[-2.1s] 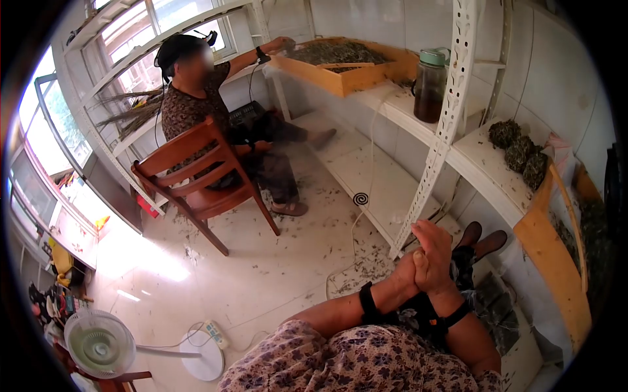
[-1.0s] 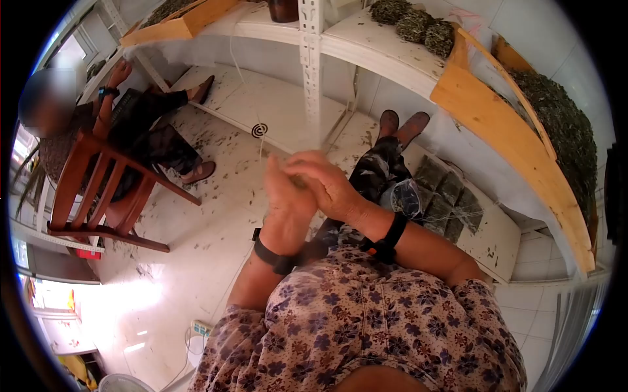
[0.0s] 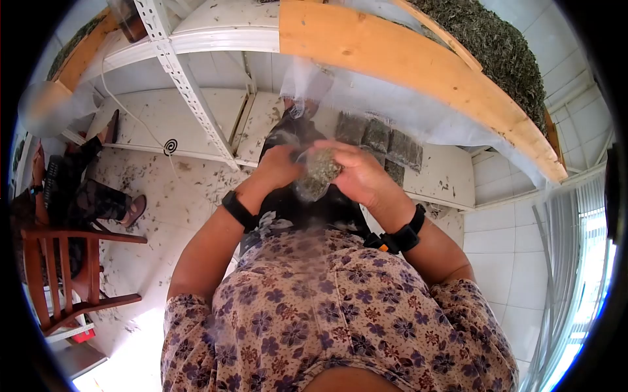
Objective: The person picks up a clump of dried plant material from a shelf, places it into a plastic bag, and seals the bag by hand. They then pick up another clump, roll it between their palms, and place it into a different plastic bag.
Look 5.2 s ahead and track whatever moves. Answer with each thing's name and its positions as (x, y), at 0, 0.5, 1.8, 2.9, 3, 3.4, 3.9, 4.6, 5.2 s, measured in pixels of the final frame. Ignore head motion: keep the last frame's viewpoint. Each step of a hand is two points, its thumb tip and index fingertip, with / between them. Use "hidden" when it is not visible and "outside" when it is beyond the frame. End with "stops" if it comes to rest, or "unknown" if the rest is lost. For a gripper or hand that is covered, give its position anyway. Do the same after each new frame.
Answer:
clear plastic zip bag: (310, 183) (313, 184) (306, 189) (308, 177) (310, 177) (303, 175) (288, 183) (317, 195) (315, 187)
ball of dried leaves: (322, 165) (313, 180) hidden hidden hidden hidden hidden (316, 194) (315, 187)
left hand: (307, 166)/(295, 154) (301, 164)/(300, 167) (296, 181)/(294, 182) (308, 195)/(312, 191) (312, 200)/(314, 199) (322, 207)/(323, 206) (324, 210)/(328, 205) (293, 185)/(300, 177) (287, 183)/(291, 175)
right hand: (335, 149)/(320, 143) (315, 172)/(314, 155) (307, 207)/(301, 181) (321, 211)/(308, 202) (323, 211)/(312, 202) (322, 207)/(311, 195) (309, 207)/(300, 198) (330, 181)/(318, 170) (331, 166)/(324, 154)

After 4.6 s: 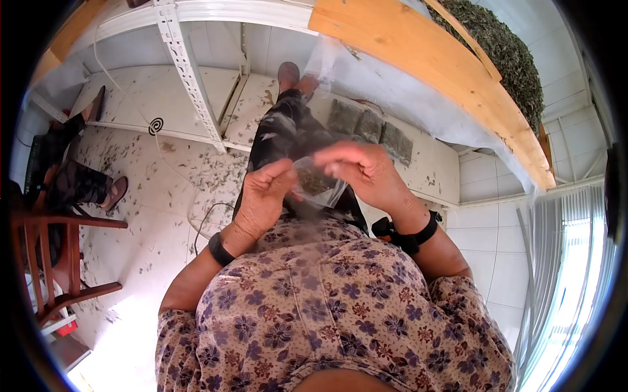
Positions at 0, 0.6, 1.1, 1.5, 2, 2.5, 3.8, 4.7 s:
clear plastic zip bag: (317, 183) (311, 175) (300, 181) (297, 175) (297, 167) (296, 164) hidden hidden
ball of dried leaves: (314, 182) (311, 175) (300, 184) (296, 178) (298, 168) (296, 164) hidden hidden
ball of dried leaves: hidden hidden outside outside outside outside (236, 113) hidden
left hand: (289, 171)/(297, 163) (281, 168)/(285, 160) (280, 168)/(275, 171) (275, 156)/(262, 154) outside outside (217, 148)/(216, 124) (188, 126)/(206, 110)
right hand: (331, 169)/(319, 157) (329, 154)/(324, 140) (313, 167)/(303, 158) (310, 176)/(303, 163) (322, 166)/(318, 150) (329, 170)/(323, 155) (242, 77)/(216, 89) (164, 151)/(148, 130)

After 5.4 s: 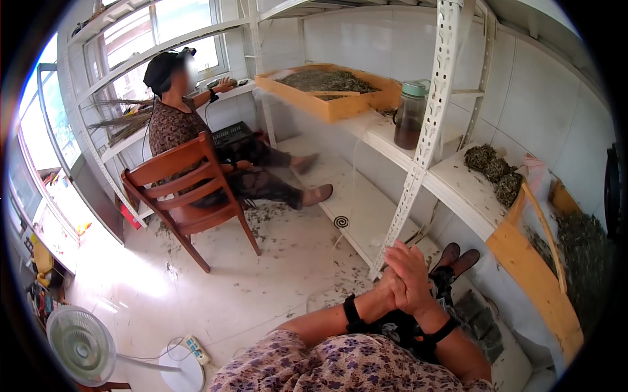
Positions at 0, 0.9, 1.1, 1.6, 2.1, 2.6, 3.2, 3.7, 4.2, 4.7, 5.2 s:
ball of dried leaves: hidden (409, 273) (410, 267) (410, 259) (400, 272) (396, 271) (392, 270) (393, 270) stops
left hand: (414, 269)/(424, 265) (387, 243)/(407, 247) (394, 246)/(413, 251) (401, 253)/(415, 252) (387, 247)/(409, 250) (399, 255)/(410, 251) (384, 247)/(404, 249) (399, 262)/(408, 256) (393, 253)/(402, 254) (382, 247)/(400, 252) (386, 247)/(405, 251)
right hand: (394, 277)/(392, 257) (405, 269)/(400, 259) (408, 266)/(405, 250) (405, 259)/(412, 240) (400, 265)/(394, 250) (400, 261)/(395, 243) (399, 265)/(390, 251) (388, 265)/(386, 246) (416, 248)/(415, 229) (393, 270)/(389, 260) (403, 271)/(398, 257)

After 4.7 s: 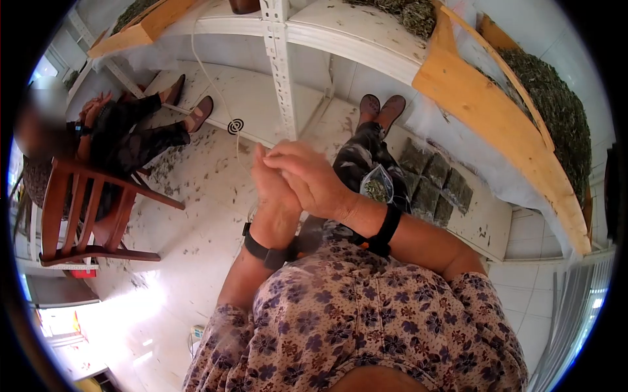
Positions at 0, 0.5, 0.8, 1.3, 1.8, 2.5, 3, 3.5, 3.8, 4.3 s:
clear plastic zip bag: (377, 185) (377, 185) (383, 191) (391, 199) (381, 208) (371, 197) (371, 197) (372, 194) (373, 197) (370, 200)
ball of dried leaves: (293, 164) (293, 165) (332, 145) (392, 182) (375, 205) (367, 194) (367, 195) (368, 194) (369, 194) (365, 191)
left hand: (260, 145)/(287, 139) (261, 144)/(292, 136) (279, 141)/(306, 135) (369, 192)/(361, 191) (362, 207)/(361, 198) (362, 205)/(356, 200) (360, 205)/(354, 200) (360, 205)/(359, 198) (361, 208)/(364, 203) (360, 217)/(361, 212)
right hand: (282, 174)/(269, 162) (298, 167)/(281, 152) (342, 130)/(324, 118) (392, 166)/(379, 159) (372, 198)/(364, 191) (369, 204)/(366, 173) (376, 199)/(368, 173) (374, 200)/(366, 183) (376, 196)/(374, 168) (363, 195)/(359, 169)

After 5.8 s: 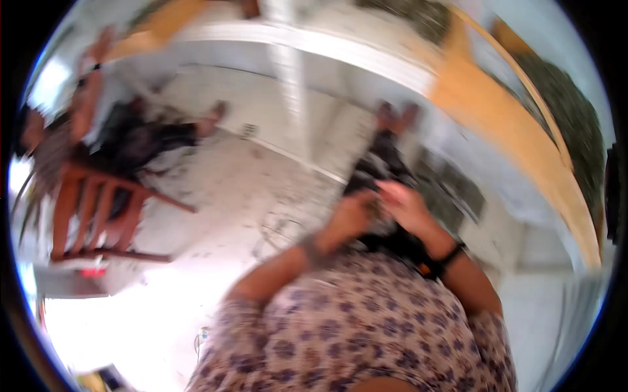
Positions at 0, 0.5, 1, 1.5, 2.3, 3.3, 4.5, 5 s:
clear plastic zip bag: (378, 210) (382, 208) (378, 216) (376, 220) hidden (376, 223) (391, 225) (389, 229)
left hand: (374, 210)/(378, 199) (374, 213)/(374, 207) (377, 224)/(372, 215) (379, 222)/(376, 213) (368, 238)/(379, 232) (387, 234)/(376, 218) (383, 223)/(372, 231) (378, 230)/(374, 229)
right hand: (385, 205)/(378, 186) (391, 205)/(380, 184) (380, 211)/(363, 199) (374, 216)/(357, 208) (366, 223)/(351, 212) (398, 219)/(385, 199) (400, 219)/(393, 208) (397, 224)/(390, 212)

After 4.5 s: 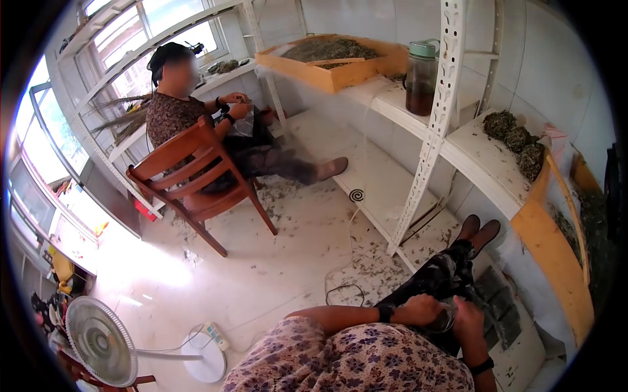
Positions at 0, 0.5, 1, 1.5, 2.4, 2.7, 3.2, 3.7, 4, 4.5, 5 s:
ball of dried leaves: (532, 162) (532, 162) (532, 162) (532, 162) (519, 148) (481, 172) (459, 247) hidden hidden hidden hidden
left hand: (442, 308)/(430, 313) (435, 315)/(431, 313) (454, 261)/(450, 258) (524, 170)/(530, 148) (516, 155)/(515, 145) (475, 186)/(478, 174) (454, 255)/(461, 238) (432, 225)/(446, 230) (435, 235)/(449, 233) (425, 223)/(445, 228) (433, 231)/(449, 230)
right hand: (458, 308)/(457, 298) (454, 310)/(454, 300) (454, 317)/(455, 303) (460, 318)/(461, 304) (467, 316)/(470, 301) (474, 292)/(487, 269) (473, 233)/(466, 225) (432, 251)/(431, 240) (431, 240)/(428, 225) (422, 253)/(416, 238) (435, 246)/(432, 230)

